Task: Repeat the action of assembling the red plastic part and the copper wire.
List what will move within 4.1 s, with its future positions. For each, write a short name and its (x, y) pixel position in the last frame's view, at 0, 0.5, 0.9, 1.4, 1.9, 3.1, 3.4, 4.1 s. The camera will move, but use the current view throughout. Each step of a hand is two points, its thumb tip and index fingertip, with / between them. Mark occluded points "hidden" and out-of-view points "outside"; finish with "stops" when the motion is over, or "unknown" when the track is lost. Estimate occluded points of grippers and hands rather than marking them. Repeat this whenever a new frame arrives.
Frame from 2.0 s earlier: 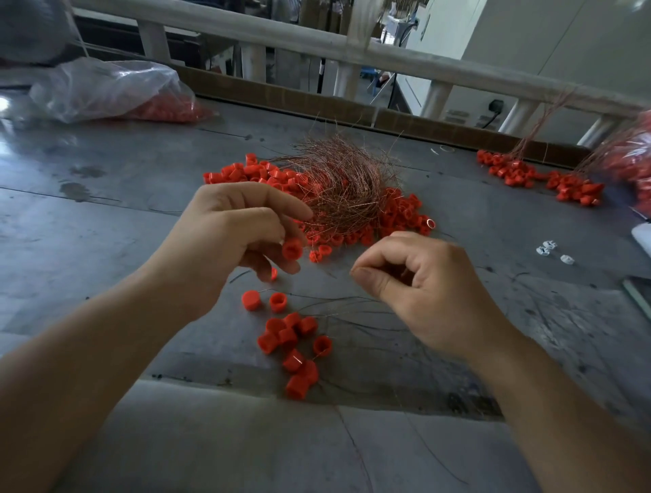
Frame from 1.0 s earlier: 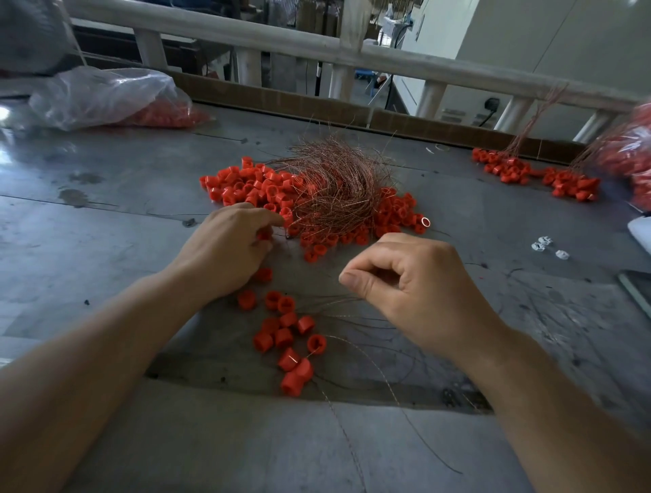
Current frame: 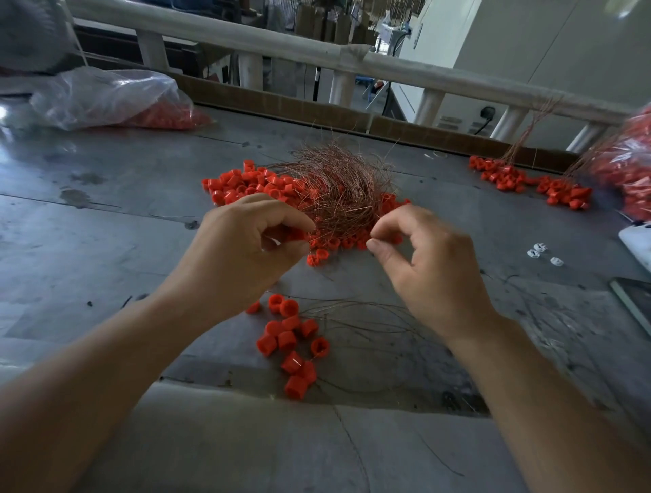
red plastic cap: (295, 235) (309, 239) (313, 240) (310, 233) (326, 244) (335, 252) (336, 255) (345, 262)
thin copper wire: (361, 232) (364, 223) (351, 244) (358, 243) (356, 246) (355, 256) (355, 259) (362, 270)
left hand: (306, 244)/(324, 225) (321, 263)/(329, 228) (321, 269)/(329, 233) (315, 254)/(335, 220) (324, 267)/(344, 237) (323, 267)/(361, 225) (324, 270)/(360, 227) (333, 279)/(369, 253)
right hand: (366, 240)/(370, 235) (380, 222)/(364, 210) (359, 239)/(346, 235) (362, 237)/(354, 243) (356, 241)/(361, 249) (359, 255)/(352, 251) (358, 258)/(351, 253) (355, 273)/(362, 265)

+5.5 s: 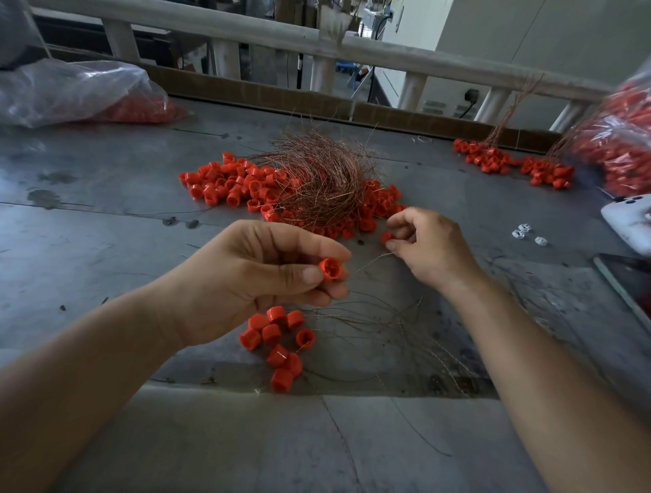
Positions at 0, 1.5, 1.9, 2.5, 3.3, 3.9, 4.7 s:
red plastic cap: (330, 268) (319, 247) (315, 247) (318, 255) (321, 264) (329, 266) hidden
thin copper wire: (374, 260) (335, 285) hidden hidden hidden hidden hidden
red plastic insert: (388, 237) (335, 238) (324, 245) (321, 255) (323, 263) (330, 265) hidden
left hand: (317, 290)/(349, 264) (312, 263)/(340, 242) (313, 265)/(329, 249) (316, 267)/(337, 246) (312, 278)/(335, 248) (338, 283)/(349, 216) (341, 300)/(357, 228)
right hand: (384, 238)/(382, 223) (334, 255)/(328, 224) (318, 257)/(315, 221) (314, 262)/(316, 220) (311, 272)/(316, 240) (310, 270)/(307, 266) (287, 294)/(303, 281)

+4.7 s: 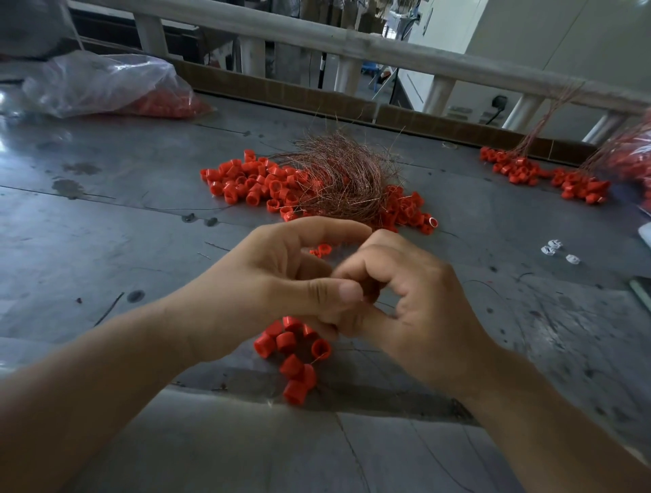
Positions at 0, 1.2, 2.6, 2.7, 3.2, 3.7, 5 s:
red plastic cap: hidden hidden hidden (224, 182) (319, 249) (328, 248) (347, 248)
thin copper wire: hidden hidden hidden hidden hidden (427, 205) (360, 258)
left hand: (367, 316)/(386, 239) (255, 209)/(280, 210) (251, 200)/(255, 186) (264, 174)/(270, 174) (342, 268)/(337, 255) (342, 265)/(358, 234) (337, 266)/(365, 245)
right hand: (308, 304)/(325, 291) (335, 310)/(342, 316) (349, 276)/(358, 285) (360, 259)/(367, 265) (375, 230)/(373, 191) (446, 188)/(473, 169) (351, 255)/(381, 232)

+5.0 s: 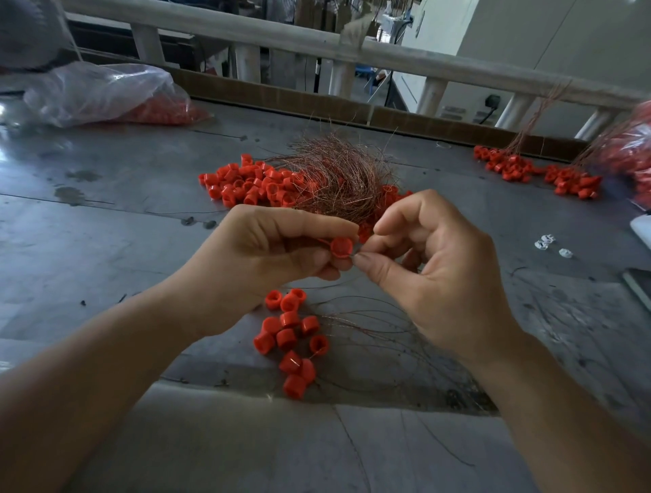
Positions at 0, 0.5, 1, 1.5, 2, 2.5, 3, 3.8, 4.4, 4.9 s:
red plastic cap: (342, 247) (341, 251) (341, 249) (347, 259) (344, 263) (349, 264) (347, 265) (340, 259) (339, 261) (337, 256)
thin copper wire: (355, 256) (356, 262) (360, 260) (361, 287) (369, 306) (371, 307) (371, 307) (356, 310) (355, 313) (350, 308)
red plastic insert: hidden hidden hidden hidden hidden hidden (398, 246) (375, 245) (363, 252) (355, 248)
left hand: (333, 265)/(360, 243) (329, 263)/(361, 223) (330, 264)/(359, 229) (334, 276)/(362, 253) (333, 282)/(360, 264) (338, 283)/(364, 264) (338, 286)/(363, 263) (330, 279)/(355, 263) (331, 279)/(357, 261) (330, 272)/(348, 250)
right hand: (346, 254)/(374, 231) (347, 259)/(379, 242) (357, 261)/(374, 246) (345, 280)/(378, 250) (421, 219)/(424, 222) (386, 244)/(385, 217) (396, 248)/(400, 241) (376, 259)/(365, 242) (367, 259)/(354, 243) (353, 261)/(343, 235)

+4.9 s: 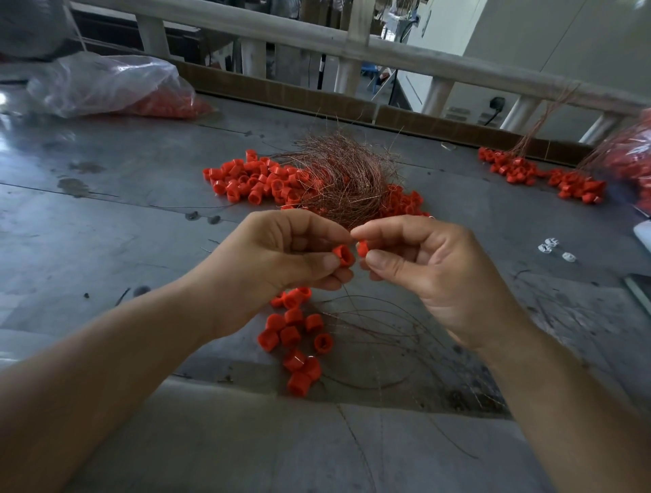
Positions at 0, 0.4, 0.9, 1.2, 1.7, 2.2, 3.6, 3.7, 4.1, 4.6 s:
red plastic cap: (344, 255) (340, 258) (343, 265) (345, 267) (349, 267) (344, 308) (353, 284) (353, 286) (331, 290) (302, 295)
thin copper wire: (356, 308) (354, 310) (356, 316) (359, 321) (361, 331) (364, 363) (364, 366) (365, 364) (361, 354) (376, 302)
red plastic insert: (362, 248) (347, 258) (348, 265) (348, 266) (353, 266) (347, 308) (354, 284) (355, 286) (332, 290) (302, 295)
left hand: (337, 271)/(355, 250) (339, 275)/(350, 253) (340, 280)/(362, 263) (342, 283)/(367, 262) (355, 292)/(369, 262) (340, 319)/(374, 272) (367, 317)/(382, 223) (366, 313)/(380, 224) (369, 286)/(374, 224) (294, 247)/(329, 211)
right hand: (360, 260)/(351, 235) (338, 268)/(338, 244) (340, 273)/(337, 245) (341, 274)/(339, 251) (341, 275)/(337, 240) (335, 328)/(324, 301) (344, 286)/(336, 279) (341, 286)/(334, 282) (315, 304)/(324, 262) (368, 251)/(364, 253)

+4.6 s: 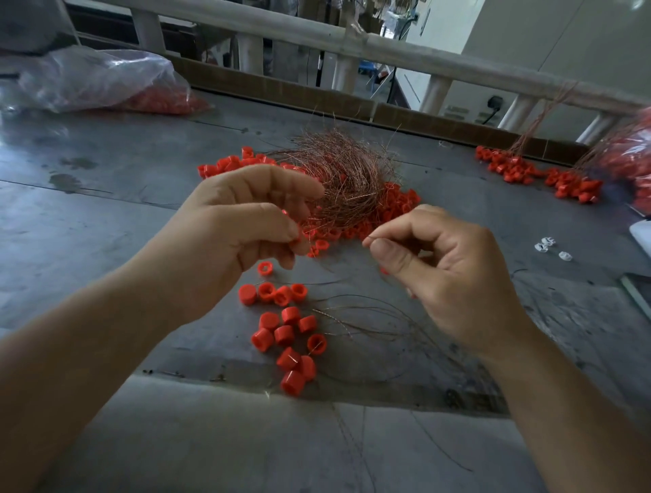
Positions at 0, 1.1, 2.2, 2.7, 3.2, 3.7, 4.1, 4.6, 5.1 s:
red plastic cap: hidden hidden (266, 163) (322, 258) (326, 262) (329, 265) (331, 252) (346, 263) (336, 236)
thin copper wire: hidden hidden hidden hidden (350, 202) (358, 201) (411, 162) (339, 214) (362, 198)
left hand: (288, 240)/(324, 204) (215, 187)/(219, 143) (281, 179)/(274, 157) (336, 281)/(336, 259) (338, 284)/(343, 260) (343, 288)/(347, 261) (351, 274)/(357, 245) (356, 281)/(374, 248) (347, 260)/(367, 225)
right hand: (364, 245)/(360, 247) (357, 267)/(361, 271) (361, 250)/(364, 254) (383, 217)/(383, 218) (362, 206)/(362, 199) (376, 199)/(371, 188) (438, 147)/(449, 155) (334, 209)/(361, 153) (397, 146)/(395, 155)

